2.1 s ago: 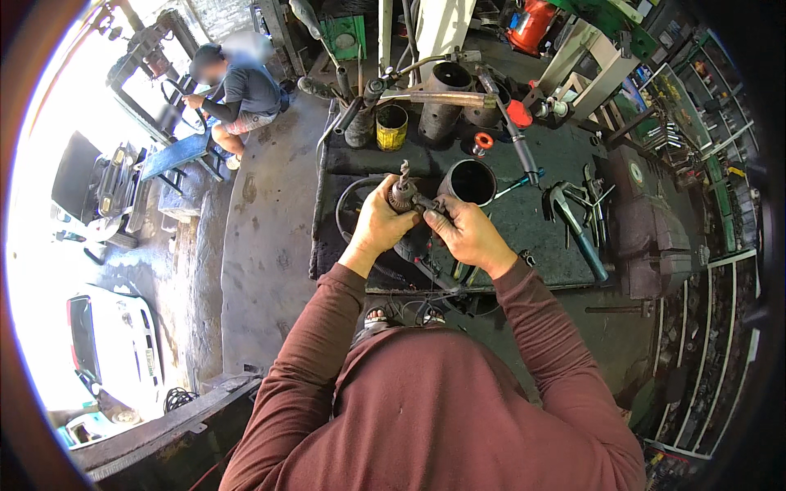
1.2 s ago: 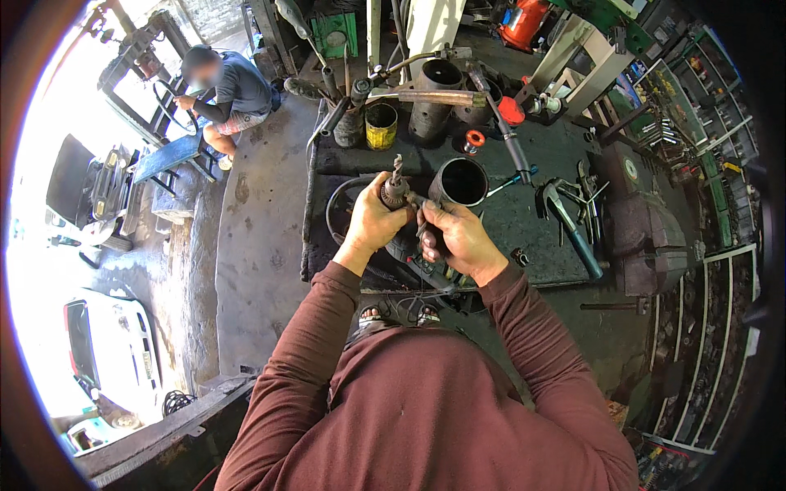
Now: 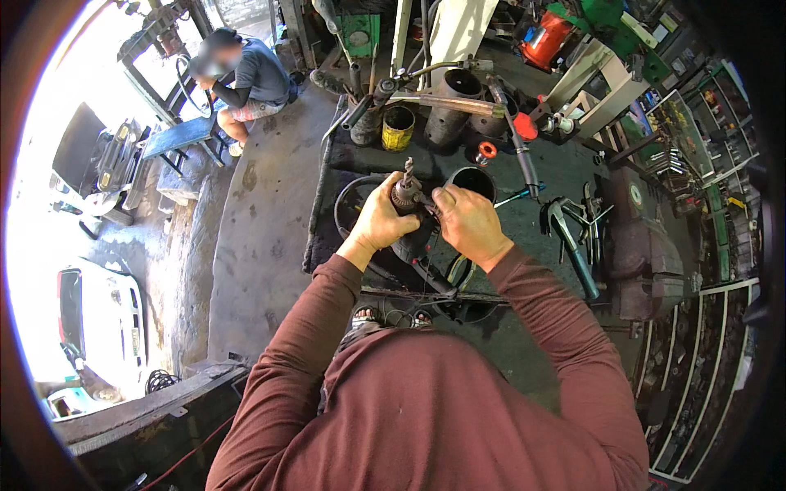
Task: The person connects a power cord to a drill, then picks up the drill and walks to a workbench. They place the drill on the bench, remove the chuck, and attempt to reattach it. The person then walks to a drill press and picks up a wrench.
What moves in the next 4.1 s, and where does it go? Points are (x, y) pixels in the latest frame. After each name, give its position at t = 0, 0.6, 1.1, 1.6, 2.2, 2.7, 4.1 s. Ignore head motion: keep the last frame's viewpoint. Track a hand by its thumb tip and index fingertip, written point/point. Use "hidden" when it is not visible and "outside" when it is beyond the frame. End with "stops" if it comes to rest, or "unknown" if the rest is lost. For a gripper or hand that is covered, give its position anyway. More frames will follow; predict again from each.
electric hand drill: (410, 243) (413, 241) (416, 239) (411, 240) (395, 225) (416, 219) (416, 219)
metal drill bit: (409, 166) (404, 168) (410, 165) (448, 137) (506, 332) (490, 410) (311, 313)
dark chuck key: (426, 201) (459, 194) hidden hidden hidden hidden hidden
left hand: (415, 220)/(412, 184) (417, 214)/(417, 190) (420, 211)/(420, 183) (415, 205)/(415, 188) (414, 161)/(392, 152) (415, 333)/(419, 325) (221, 373)/(224, 375)
right hand: (436, 211)/(435, 197) (452, 202)/(456, 208) (435, 186)/(440, 175) (440, 160)/(453, 145) (498, 335)/(499, 339) (486, 407)/(486, 409) (308, 315)/(316, 312)

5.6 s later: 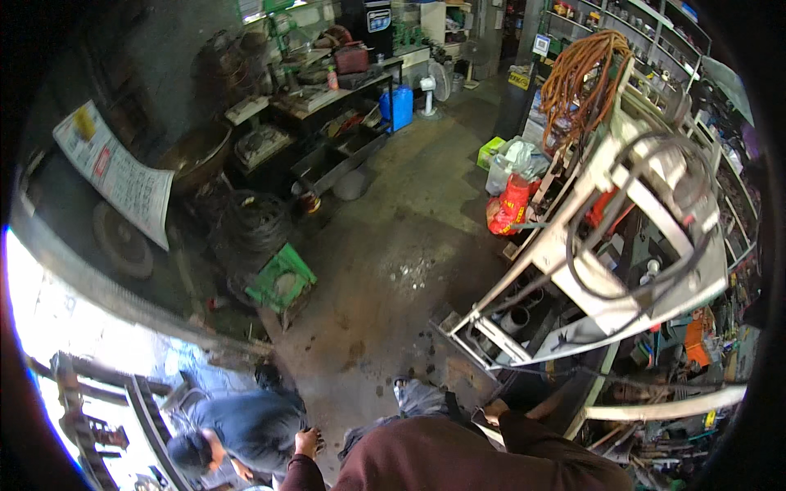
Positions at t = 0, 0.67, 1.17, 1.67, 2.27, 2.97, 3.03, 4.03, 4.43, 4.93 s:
metal drill bit: hidden hidden hidden hidden hidden (427, 113) (427, 111) (423, 111) (386, 112) (328, 108)
left hand: (315, 427)/(318, 427) (317, 284)/(316, 284) (360, 181)/(356, 187) (378, 158)/(376, 158) (387, 116)/(384, 123) (322, 68)/(313, 68) (321, 65)/(309, 64) (326, 67)/(313, 70) (376, 187)/(378, 193) (379, 162)/(379, 170)
right hand: (481, 406)/(483, 410) (475, 309)/(478, 312) (489, 241)/(494, 243) (487, 147)/(488, 148) (465, 111)/(466, 113) (424, 113)/(427, 115) (424, 111)/(427, 113) (418, 111)/(421, 115) (386, 111)/(388, 114) (333, 107)/(330, 106)

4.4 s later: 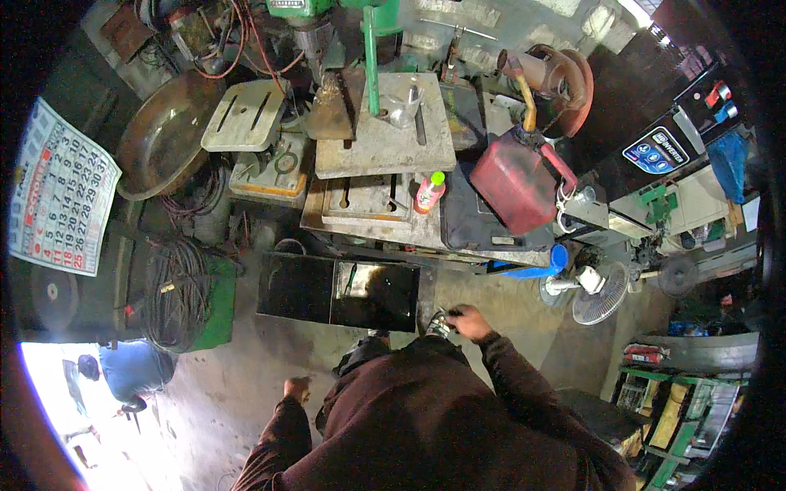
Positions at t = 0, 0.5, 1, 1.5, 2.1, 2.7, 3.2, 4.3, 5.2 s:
metal drill bit: (447, 314) (392, 205) (392, 216) hidden hidden hidden hidden hidden hidden
left hand: (313, 379)/(311, 382) (312, 397)/(310, 394) (347, 452)/(349, 453) (252, 393)/(255, 390) (260, 405)/(262, 404) (253, 371)/(258, 369) (260, 391)/(264, 390) (230, 149)/(227, 139) (245, 82)/(239, 65)
right hand: (447, 317)/(449, 318) (399, 212)/(400, 203) (390, 218)/(394, 215) (406, 161)/(416, 150) (410, 150)/(420, 143) (412, 209)/(419, 208) (408, 218)/(415, 212) (449, 384)/(448, 385) (438, 362)/(439, 361)

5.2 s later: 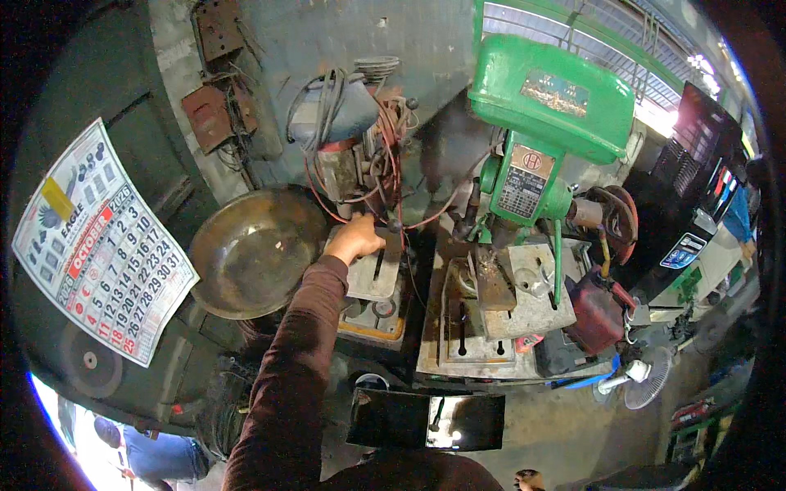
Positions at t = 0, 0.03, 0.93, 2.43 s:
thin black cord: (414, 285) (414, 285) (419, 293) (403, 306)
left hand: (376, 228)/(365, 208) (379, 232)/(366, 210) (419, 264)/(406, 249) (446, 325)/(439, 317)
right hand: (521, 465)/(520, 465) (522, 468)/(521, 467) (529, 468)/(525, 467) outside/(514, 490)

